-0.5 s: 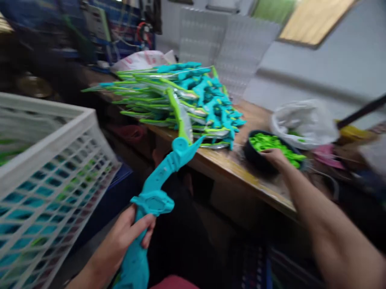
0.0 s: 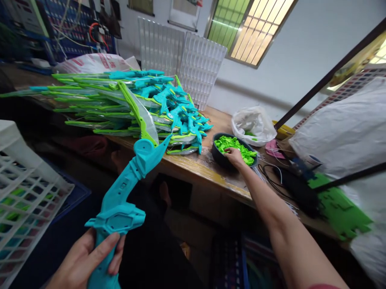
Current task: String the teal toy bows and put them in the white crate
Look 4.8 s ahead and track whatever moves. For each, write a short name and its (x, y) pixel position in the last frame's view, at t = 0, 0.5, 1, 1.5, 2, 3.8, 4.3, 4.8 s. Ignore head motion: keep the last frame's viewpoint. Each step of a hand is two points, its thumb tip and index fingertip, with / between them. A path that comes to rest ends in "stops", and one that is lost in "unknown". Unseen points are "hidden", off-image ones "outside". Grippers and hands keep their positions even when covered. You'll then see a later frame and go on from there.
teal and green toy bow: (118, 218) (115, 217) (130, 210) (126, 216) (123, 221) hidden (55, 216) (38, 234)
small green plastic cap: hidden hidden (180, 179) (128, 217) (126, 223) hidden hidden hidden
left hand: (122, 228)/(122, 245) (120, 229)/(117, 244) (129, 216)/(134, 223) (128, 221)/(133, 219) (130, 224)/(133, 231) unknown
right hand: (222, 152)/(224, 152) (223, 148)/(226, 148) (181, 181)/(182, 174) (135, 223)/(127, 216) (137, 231)/(124, 222) (228, 147)/(231, 149) (226, 144)/(224, 145) (229, 141)/(228, 143)

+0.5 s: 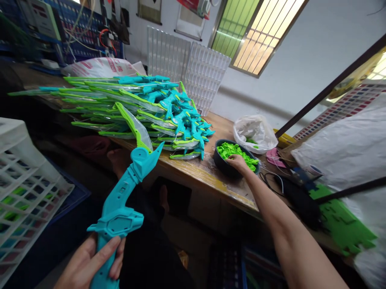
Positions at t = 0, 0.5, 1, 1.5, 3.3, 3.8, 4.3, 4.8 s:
teal and green toy bow: (118, 222) (133, 215) (128, 222) (126, 227) hidden (62, 220) (45, 239) (52, 250)
small green plastic cap: hidden (183, 186) (132, 223) (129, 229) hidden hidden hidden hidden
small green plastic cap: hidden hidden hidden hidden hidden hidden (234, 152) (117, 216)
left hand: (122, 236)/(118, 251) (131, 222)/(136, 229) (131, 227)/(135, 225) (133, 230)/(135, 238) unknown
right hand: (225, 154)/(227, 155) (185, 187)/(186, 180) (138, 230)/(131, 222) (139, 238)/(128, 229) (230, 153)/(232, 156) (228, 151)/(226, 152) (231, 148)/(230, 150) (118, 204)/(113, 205)

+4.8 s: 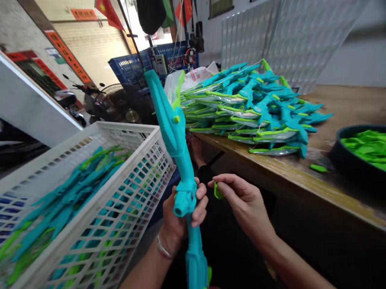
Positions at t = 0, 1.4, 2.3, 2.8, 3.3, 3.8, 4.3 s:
teal and green toy bow: (185, 197) (180, 198) (183, 199) (190, 191) (215, 214) (248, 244) outside
small green plastic cap: (217, 191) (191, 191) (192, 193) (199, 189) (220, 213) (248, 244) outside
white bowstring: hidden hidden hidden hidden hidden outside (298, 269)
left hand: (186, 187)/(199, 183) (181, 188)/(186, 184) unknown
right hand: (217, 182)/(213, 182) (192, 200)/(190, 200) (172, 212)/(194, 202) (220, 220)/(235, 214) outside outside (290, 265)/(272, 252)

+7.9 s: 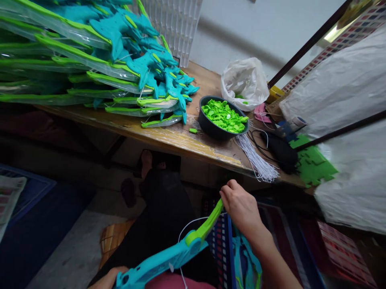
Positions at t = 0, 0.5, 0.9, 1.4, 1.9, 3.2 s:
teal and green toy bow: (133, 279) (127, 274) (123, 271) (136, 269) (131, 271) outside
white bowstring: (183, 229) (226, 236) hidden hidden hidden outside
right hand: (222, 189)/(224, 196) (162, 221)/(164, 229) (128, 214)/(132, 222) (120, 234)/(133, 242) (120, 234)/(134, 238) outside

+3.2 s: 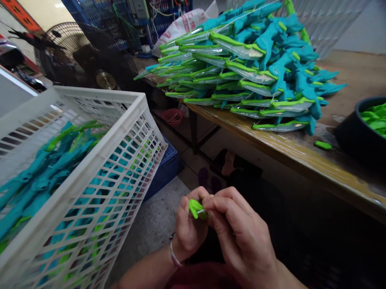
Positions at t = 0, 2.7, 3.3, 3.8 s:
teal and green toy bow: (196, 211) outside (214, 233) (207, 226)
white bowstring: (202, 211) (324, 275) (302, 256) (218, 201)
left hand: (185, 194)/(205, 213) (218, 206)/(209, 206) (215, 197)/(214, 209) (215, 195)/(213, 206)
right hand: (214, 211)/(204, 214) (211, 209)/(213, 204) (227, 207)/(224, 212) (222, 215)/(210, 208)

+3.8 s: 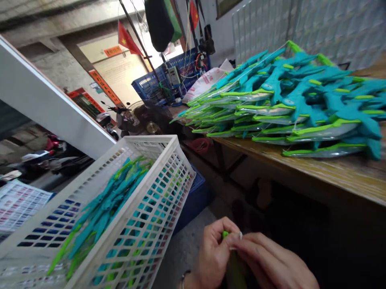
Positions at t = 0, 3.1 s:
teal and green toy bow: (234, 269) outside
right hand: (244, 255)/(229, 243) (245, 243)/(242, 238)

